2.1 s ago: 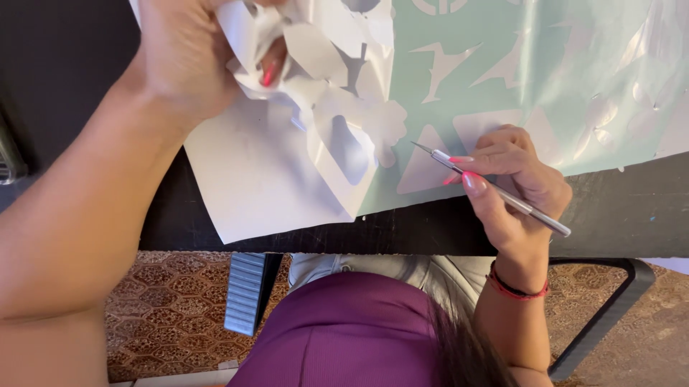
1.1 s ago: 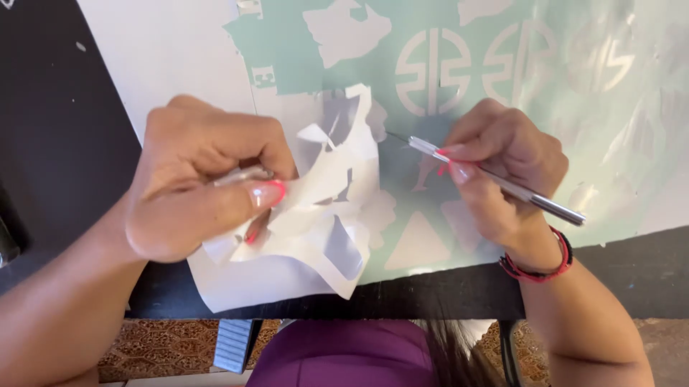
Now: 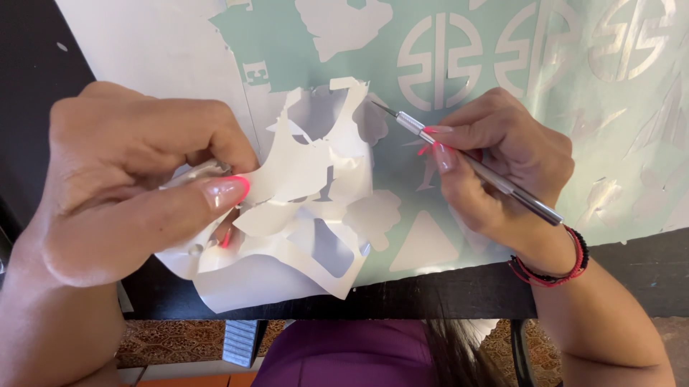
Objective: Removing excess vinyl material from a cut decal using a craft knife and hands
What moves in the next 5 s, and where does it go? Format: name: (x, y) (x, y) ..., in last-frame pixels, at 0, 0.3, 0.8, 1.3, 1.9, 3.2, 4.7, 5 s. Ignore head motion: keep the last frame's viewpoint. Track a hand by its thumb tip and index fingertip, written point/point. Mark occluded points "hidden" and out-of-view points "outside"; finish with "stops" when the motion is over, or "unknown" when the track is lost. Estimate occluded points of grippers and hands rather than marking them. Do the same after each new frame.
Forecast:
silver craft knife: (470, 163) (474, 162) (471, 163) (487, 175) (419, 183) (478, 103) (473, 71) (455, 127)
crumpled white excess vinyl: (291, 204) (292, 203) (285, 218) (298, 199) (272, 183) (343, 204) (368, 187) (365, 185)
left hand: (231, 183)/(232, 217) (231, 188)/(231, 222) (224, 213)/(225, 246) (236, 195)/(236, 229) (221, 148)/(244, 176) (302, 198)/(314, 210) (350, 153)/(350, 165) (341, 162)/(336, 182)
right hand: (443, 142)/(440, 141) (444, 136)/(444, 140) (446, 135)/(440, 137) (461, 148)/(464, 154) (415, 159)/(401, 161) (436, 103)/(423, 87) (406, 86)/(454, 88) (442, 114)/(447, 136)

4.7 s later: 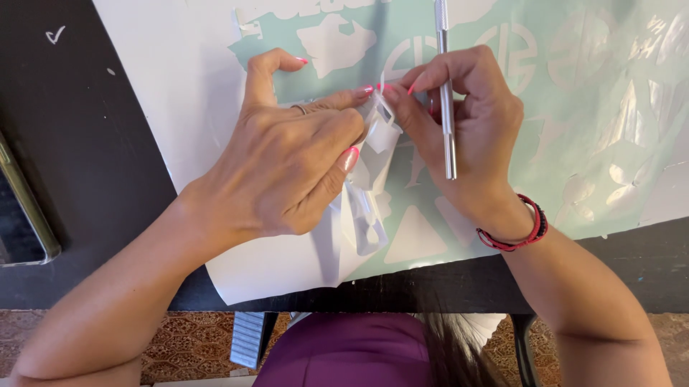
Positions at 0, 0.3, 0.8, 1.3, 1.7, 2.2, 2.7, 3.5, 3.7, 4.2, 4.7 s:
silver craft knife: (445, 73) (432, 119) (435, 113) (526, 105) (417, 182) (395, 169) (415, 157) (517, 119) (502, 158) (478, 211) (408, 184)
crumpled white excess vinyl: (361, 172) (358, 170) (315, 188) (287, 186) (291, 183) (290, 184) (290, 185) (282, 216) (277, 214) (280, 208) (311, 225)
left hand: (344, 139)/(344, 152) (337, 148)/(334, 166) (265, 181)/(258, 188) (245, 168)/(252, 186) (242, 165)/(241, 172) (245, 168)/(243, 184) (238, 177)/(211, 191) (236, 229)/(250, 231) (206, 212)/(234, 207) (225, 174)/(246, 174) (285, 193)/(276, 194)
right hand: (391, 88)/(430, 87) (422, 110)/(425, 127) (430, 116)/(433, 130) (560, 71)/(485, 68) (406, 169)/(404, 169) (398, 156)/(388, 156) (422, 144)/(408, 146) (513, 105)/(465, 93) (491, 153)/(453, 133) (420, 216)/(412, 181) (322, 225)/(378, 200)

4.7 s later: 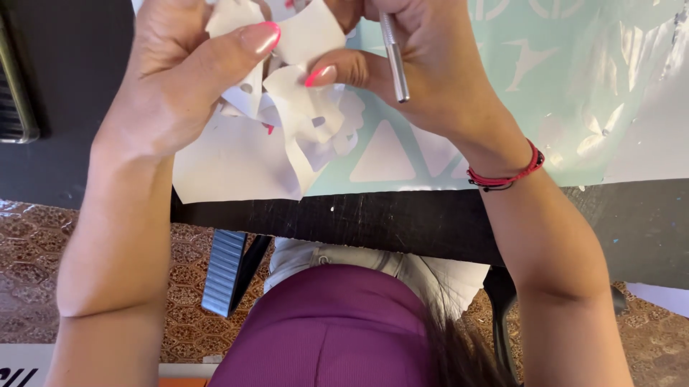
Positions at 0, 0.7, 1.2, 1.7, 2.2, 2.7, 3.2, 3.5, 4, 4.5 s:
silver craft knife: (385, 27) (391, 20) (431, 26) (468, 31) (500, 36) (514, 69) (478, 114) (470, 104) (512, 94) (487, 115)
crumpled white excess vinyl: (289, 75) (262, 52) (262, 81) (242, 74) (266, 68) (295, 79) (285, 80) (284, 80) (307, 90) (329, 91)
mint green decal backing sheet: (401, 65) (401, 65) (401, 65) (401, 65) (401, 65) (401, 65) (401, 65) (401, 65) (401, 65) (430, 27)
small white vinyl scrap: hidden hidden hidden hidden (443, 32) hidden hidden hidden (459, 112) hidden
left hand: (266, 34)/(258, 40) (179, 11)/(236, 51) (266, 17)/(266, 35) (237, 18)/(245, 51) (257, 24)/(263, 57) (289, 37)/(295, 66) (281, 44)/(288, 69) (276, 40)/(291, 60) (295, 61)/(308, 91) (318, 63)/(316, 93)
right hand: (299, 67)/(356, 52) (307, 70)/(323, 19) unknown

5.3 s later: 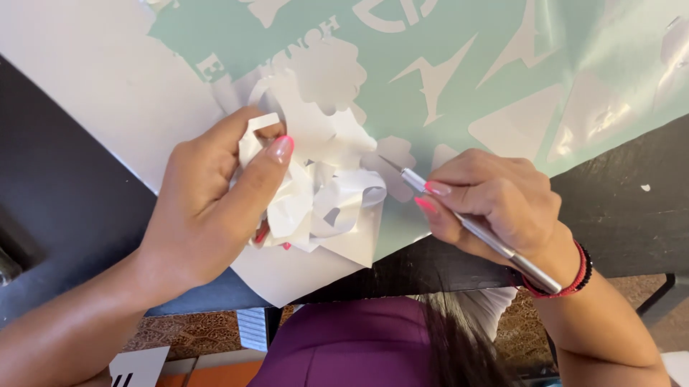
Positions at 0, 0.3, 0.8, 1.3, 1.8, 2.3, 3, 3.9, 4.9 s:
silver craft knife: (472, 226) (455, 222) (466, 215) (471, 207) (471, 206) (481, 209) (473, 200) (483, 204) (476, 201)
crumpled white excess vinyl: (312, 177) (326, 174) (339, 173) (344, 171) (335, 174) (334, 173) (342, 176) (343, 177) (332, 172)
left hand: (286, 143)/(285, 177) (302, 141)/(300, 176) (324, 136)/(325, 160) (325, 133)/(336, 138) (303, 145)/(329, 138) (304, 141)/(330, 132) (313, 143)/(336, 134) (317, 148)/(333, 146) (303, 139)/(327, 120)
right hand: (427, 198)/(447, 198) (410, 195)/(435, 196) (427, 185)/(447, 187) (431, 169)/(454, 176) (431, 168)/(451, 175) (438, 173)/(442, 182) (434, 165)/(455, 174) (441, 169)/(460, 176) (431, 166)/(456, 179)

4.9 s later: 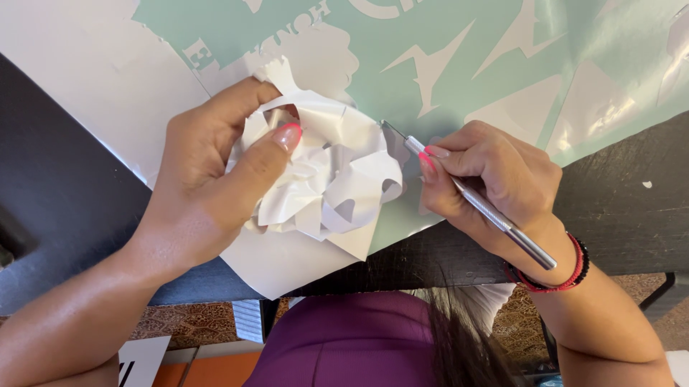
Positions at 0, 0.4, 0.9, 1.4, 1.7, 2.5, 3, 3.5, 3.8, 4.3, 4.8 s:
silver craft knife: (470, 196) (481, 195) (503, 190) (460, 245) (497, 247) (473, 205) (468, 197) (477, 208) (493, 203) (476, 196) (476, 200)
crumpled white excess vinyl: (321, 163) (313, 164) (302, 169) (303, 173) (304, 180) (336, 157) (340, 153) stops
left hand: (290, 129)/(316, 110) (279, 133)/(307, 129) (273, 141)/(284, 148) (274, 138)/(278, 160) (276, 144)/(288, 159) (319, 115)/(337, 127) (317, 119)/(329, 125) (325, 113)/(327, 133) (326, 114)/(326, 125) (325, 114)/(327, 120) (327, 115)/(325, 116)
right hand: (425, 159)/(450, 172) (434, 159)/(461, 164) (463, 154)/(492, 161) (421, 229)/(435, 229) (453, 213)/(473, 227) (427, 176)/(453, 180) (422, 172)/(446, 176) (434, 185)/(456, 185) (441, 171)/(462, 173) (422, 166)/(445, 170) (421, 165)/(448, 175)

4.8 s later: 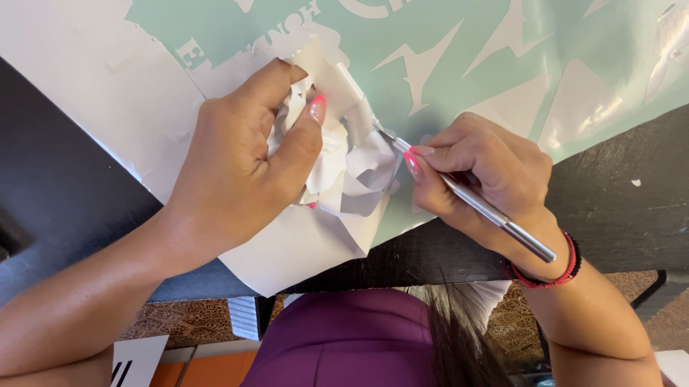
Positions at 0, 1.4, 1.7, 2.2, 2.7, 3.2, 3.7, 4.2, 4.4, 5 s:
silver craft knife: (465, 193) (469, 189) (474, 182) (478, 180) (477, 181) (472, 182) (481, 196) (464, 187) (468, 182) (503, 163)
crumpled white excess vinyl: (336, 145) (339, 146) (338, 146) (325, 145) (315, 165) (289, 184) stops
left hand: (318, 108)/(316, 110) (320, 109)/(318, 114) (319, 110)/(320, 115) (312, 104)/(324, 108) (298, 126)/(308, 119) (258, 166)/(241, 187) (256, 163)/(257, 157) (258, 162)/(264, 160) stops
right hand: (412, 159)/(438, 168) (415, 149)/(441, 163) (419, 145)/(446, 157) (421, 142)/(451, 156) (417, 143)/(451, 160) (416, 148)/(444, 160) (431, 150)/(452, 149) (418, 149)/(429, 159) (422, 154)/(427, 158) (475, 154)/(453, 121)

